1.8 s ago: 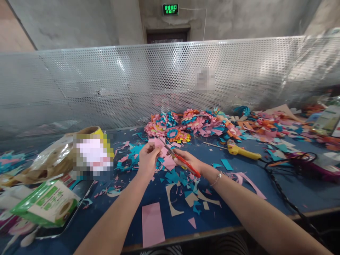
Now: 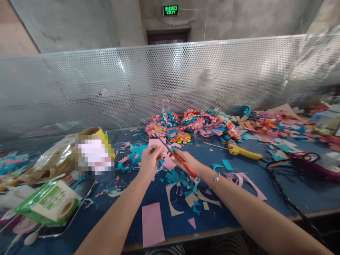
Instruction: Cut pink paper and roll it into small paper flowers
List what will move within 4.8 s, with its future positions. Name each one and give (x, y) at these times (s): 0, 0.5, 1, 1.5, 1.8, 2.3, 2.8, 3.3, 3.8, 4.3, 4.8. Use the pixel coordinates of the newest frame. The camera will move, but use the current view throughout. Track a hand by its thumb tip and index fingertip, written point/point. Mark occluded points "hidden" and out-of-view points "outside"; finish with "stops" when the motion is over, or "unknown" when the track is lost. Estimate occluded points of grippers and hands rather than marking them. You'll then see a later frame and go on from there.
scissors with red and yellow handles: (177, 157) (185, 156) stops
small pink paper piece: (162, 149) (164, 150) (167, 153) (170, 152) (170, 152) (170, 153) (170, 151) (169, 153) stops
left hand: (163, 146)/(162, 150) (164, 149)/(162, 149) (170, 152)/(167, 153) (170, 153)/(169, 152) (173, 156)/(172, 150) (170, 154)/(168, 151) (172, 155)/(169, 152) (165, 155)/(165, 152) (166, 153)/(166, 151) stops
right hand: (170, 158)/(171, 160) (186, 155)/(186, 147) (171, 156)/(172, 158) (171, 155)/(175, 157) (173, 155)/(174, 154) (172, 155)/(171, 153) (174, 151)/(174, 152) (175, 154)/(168, 152) (173, 153)/(170, 151) (174, 152)/(170, 149) (171, 157)/(166, 155)

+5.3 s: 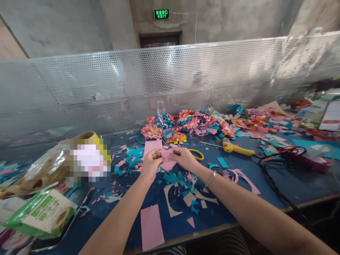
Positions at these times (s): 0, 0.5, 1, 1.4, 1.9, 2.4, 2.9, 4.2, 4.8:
left hand: (166, 159)/(163, 149) (166, 156)/(165, 152) (163, 155)/(164, 152) (165, 151)/(164, 153) (166, 153)/(164, 153) (166, 152)/(163, 152) (166, 152)/(164, 151) (168, 155)/(167, 157) (166, 155)/(164, 154)

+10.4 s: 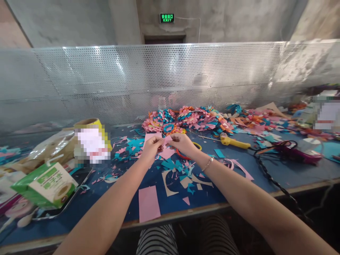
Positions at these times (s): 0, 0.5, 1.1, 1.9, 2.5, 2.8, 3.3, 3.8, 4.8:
left hand: (165, 139)/(163, 141) (165, 143)/(165, 141) (164, 144)/(166, 143) (170, 144)/(170, 145) (163, 137)/(167, 138) (169, 142)/(168, 138) stops
right hand: (168, 142)/(167, 141) (170, 142)/(168, 139) (169, 141)/(169, 137) (168, 141)/(168, 137) (174, 141)/(167, 140) (173, 138)/(168, 138) (171, 138)/(167, 137) stops

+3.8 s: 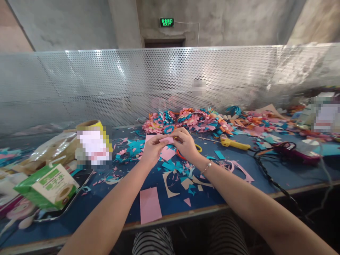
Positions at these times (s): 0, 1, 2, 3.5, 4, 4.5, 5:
small pink paper piece: (167, 140) (168, 140) (168, 141) (168, 139) (167, 140) (164, 134) (167, 137)
right hand: (172, 139)/(168, 138) (171, 141)/(169, 138) (171, 139)/(170, 138) (168, 139)/(168, 139) (170, 138)/(170, 140) (168, 140)/(164, 139) (175, 134)/(170, 130)

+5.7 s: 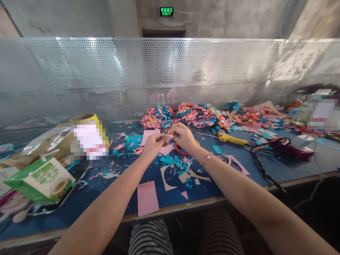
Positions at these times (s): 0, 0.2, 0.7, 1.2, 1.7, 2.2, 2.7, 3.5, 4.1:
left hand: (170, 136)/(171, 137) (169, 136)/(171, 136) (166, 135)/(167, 135) (166, 135)/(166, 134) (164, 134)/(166, 134) (164, 134)/(165, 133) (165, 134)/(164, 134) (164, 134)/(165, 134) (165, 135)/(165, 137)
right hand: (172, 135)/(168, 135) (170, 135)/(168, 136) (168, 136)/(167, 136) (167, 136)/(168, 136) stops

